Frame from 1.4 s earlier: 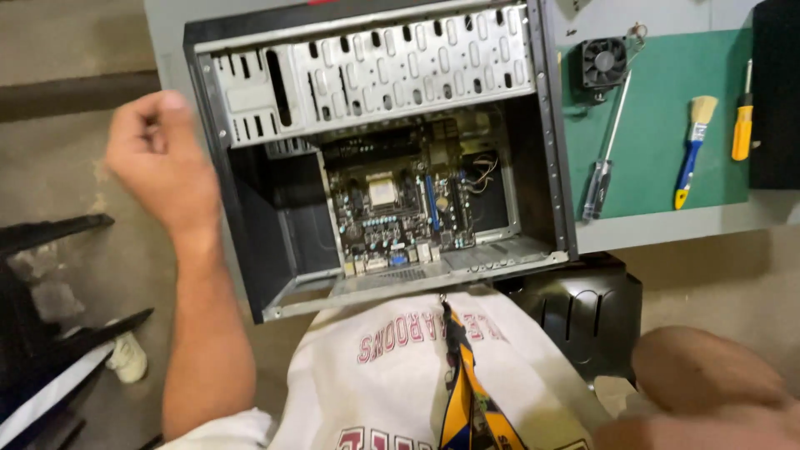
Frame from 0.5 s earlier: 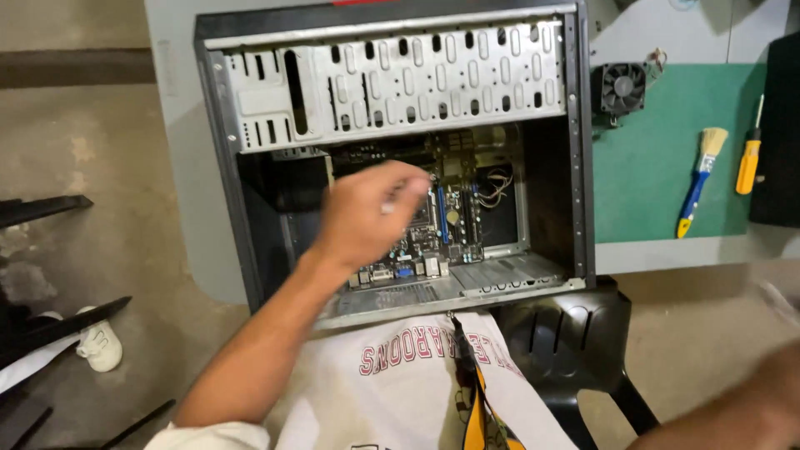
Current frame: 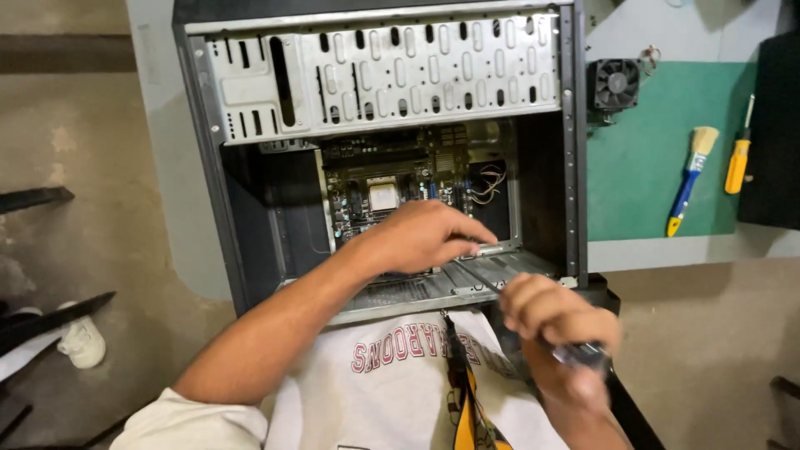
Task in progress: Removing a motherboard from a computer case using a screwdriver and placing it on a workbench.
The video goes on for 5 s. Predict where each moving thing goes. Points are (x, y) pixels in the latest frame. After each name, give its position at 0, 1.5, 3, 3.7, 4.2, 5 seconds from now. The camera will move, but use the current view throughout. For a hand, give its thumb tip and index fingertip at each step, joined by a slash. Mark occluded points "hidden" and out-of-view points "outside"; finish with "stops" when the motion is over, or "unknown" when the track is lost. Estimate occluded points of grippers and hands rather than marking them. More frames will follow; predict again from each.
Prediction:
long screwdriver with dark translucent handle: (519, 306) (497, 277) (494, 296) (482, 273) (490, 281) (496, 275)
left hand: (478, 246)/(497, 239) (464, 213)/(475, 213) (460, 270)/(459, 280) (466, 269)/(468, 269) (458, 268)/(462, 272) (461, 268)/(472, 264)
right hand: (590, 390)/(548, 341) (535, 330)/(516, 315) (538, 311)/(487, 304) (538, 340)/(498, 311) (538, 339)/(498, 308) (543, 333)/(497, 297)

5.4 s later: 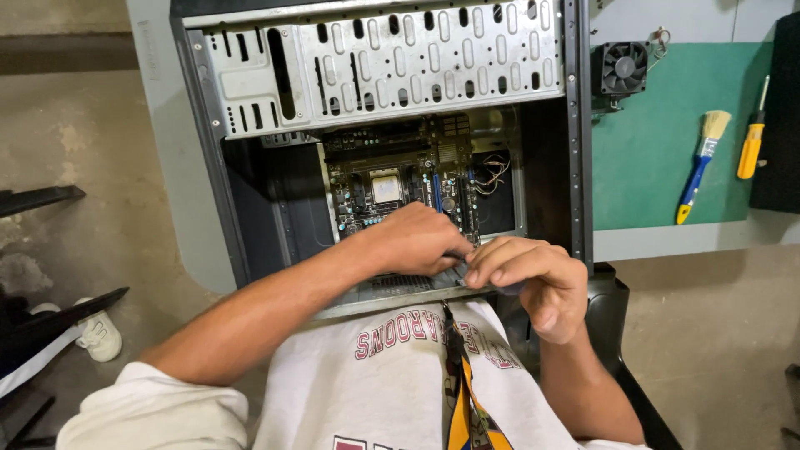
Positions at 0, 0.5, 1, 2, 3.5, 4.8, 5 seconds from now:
long screwdriver with dark translucent handle: (472, 269) (500, 267) (504, 260) (442, 266) (333, 278) (326, 299) (337, 297)
left hand: (457, 261)/(463, 265) (467, 263)/(476, 249) (452, 231)/(461, 220) (368, 203)/(362, 234) (340, 266)/(351, 271) (338, 270)/(342, 254) (332, 266)/(332, 263)
right hand: (549, 326)/(496, 283) (575, 314)/(506, 262) (554, 302)/(524, 246) (527, 318)/(561, 348) (338, 304)/(350, 273) (315, 346)/(304, 308) (325, 343)/(312, 310)

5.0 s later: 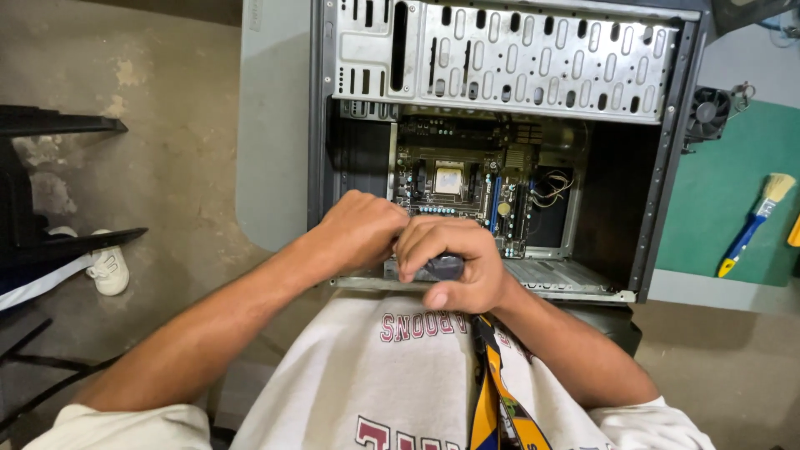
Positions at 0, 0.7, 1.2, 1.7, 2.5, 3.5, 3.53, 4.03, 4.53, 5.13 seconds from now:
long screwdriver with dark translucent handle: (436, 265) (425, 253) (432, 247) (492, 240) (435, 237) (455, 232) (458, 231) (565, 232) outside (704, 230)
left hand: (390, 243)/(390, 240) (397, 241)/(390, 245) (398, 243)/(391, 240) (403, 189)/(407, 191) (413, 234)/(420, 239) (416, 188)/(410, 204) (415, 187)/(410, 204) (446, 162)/(429, 216) (431, 157)/(422, 181) (401, 172)/(385, 180)
right hand: (423, 305)/(405, 273) (449, 298)/(403, 233) (457, 278)/(408, 231) (635, 261)/(552, 240) (464, 223)/(453, 245) (498, 196)/(477, 225) (505, 197)/(482, 223) outside/(751, 264) outside (714, 270)/(711, 289)

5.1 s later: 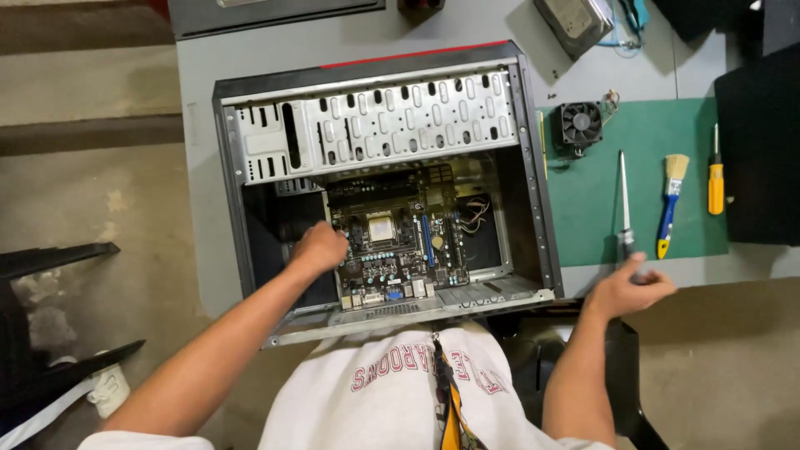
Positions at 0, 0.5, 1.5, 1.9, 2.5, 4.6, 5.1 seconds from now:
long screwdriver with dark translucent handle: (626, 222) (611, 224) (611, 224) (611, 224) (611, 224) (565, 198) (542, 215)
black motherboard: (395, 235) (395, 244) (392, 235) (393, 232) (399, 233) outside outside
left hand: (342, 233)/(333, 243) (357, 244)/(342, 243) (361, 233)/(337, 221) (368, 235)/(329, 224) (366, 252)/(335, 228) (584, 203)/(578, 203) (562, 185)/(556, 189)
right hand: (648, 257)/(652, 275) (517, 212)/(514, 207) (446, 205)/(462, 221) (449, 200)/(478, 198) (461, 208)/(487, 205) outside outside

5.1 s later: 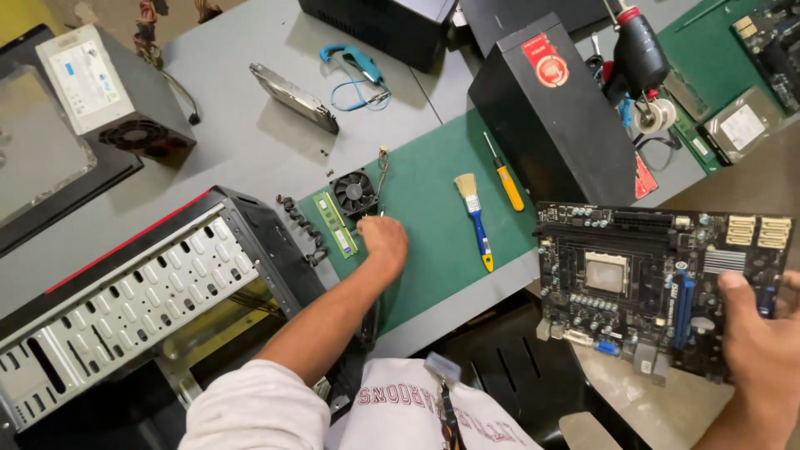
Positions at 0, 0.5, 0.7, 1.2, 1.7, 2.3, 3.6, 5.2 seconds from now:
long screwdriver with dark translucent handle: (378, 269) (399, 276) (474, 204) (509, 170) stops
black motherboard: (659, 288) (653, 314) (674, 332) (661, 376) (588, 347) (469, 259) (434, 227) (423, 231)
blue and yellow paintbrush: (476, 222) (476, 222) (476, 222) (478, 222) (498, 187) (483, 187) stops
black CPU cooler fan: (354, 194) (354, 194) (354, 194) (354, 194) (354, 194) (361, 188) (338, 161) (332, 164)
left hand: (383, 234)/(384, 237) (398, 254)/(401, 257) (459, 195)/(463, 200) (480, 195)/(465, 210) (503, 160)/(487, 178) (378, 204)/(352, 163) (317, 160)/(312, 169) (392, 122)/(399, 126)
right hand: (732, 273)/(760, 278) (718, 318)/(755, 329) (739, 341)/(779, 358) (721, 390)/(758, 415) (653, 340)/(676, 342) (498, 213)/(506, 210) (458, 186)/(479, 174) (462, 383)/(444, 391)

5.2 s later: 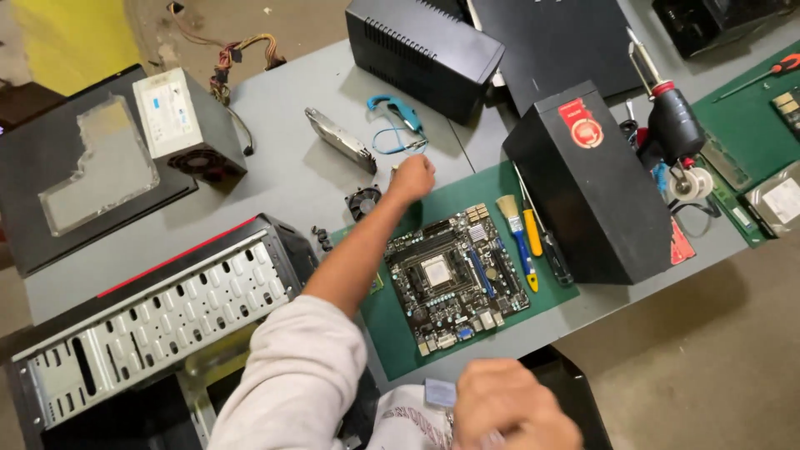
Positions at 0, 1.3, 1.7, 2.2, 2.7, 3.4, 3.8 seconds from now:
black CPU cooler fan: (365, 204) (386, 193) (387, 189) (394, 186) stops
left hand: (426, 169)/(432, 173) (340, 172)/(344, 180) (348, 177)/(347, 180) (353, 162)/(353, 158) (327, 184)/(323, 169) (393, 269)/(392, 265) (405, 290)/(414, 280)
right hand: (485, 446)/outside (371, 213)/(394, 169) (371, 208)/(396, 171) (393, 239)/(390, 227) (365, 293)/(368, 260) (468, 270)/(460, 261) (455, 274)/(448, 250)

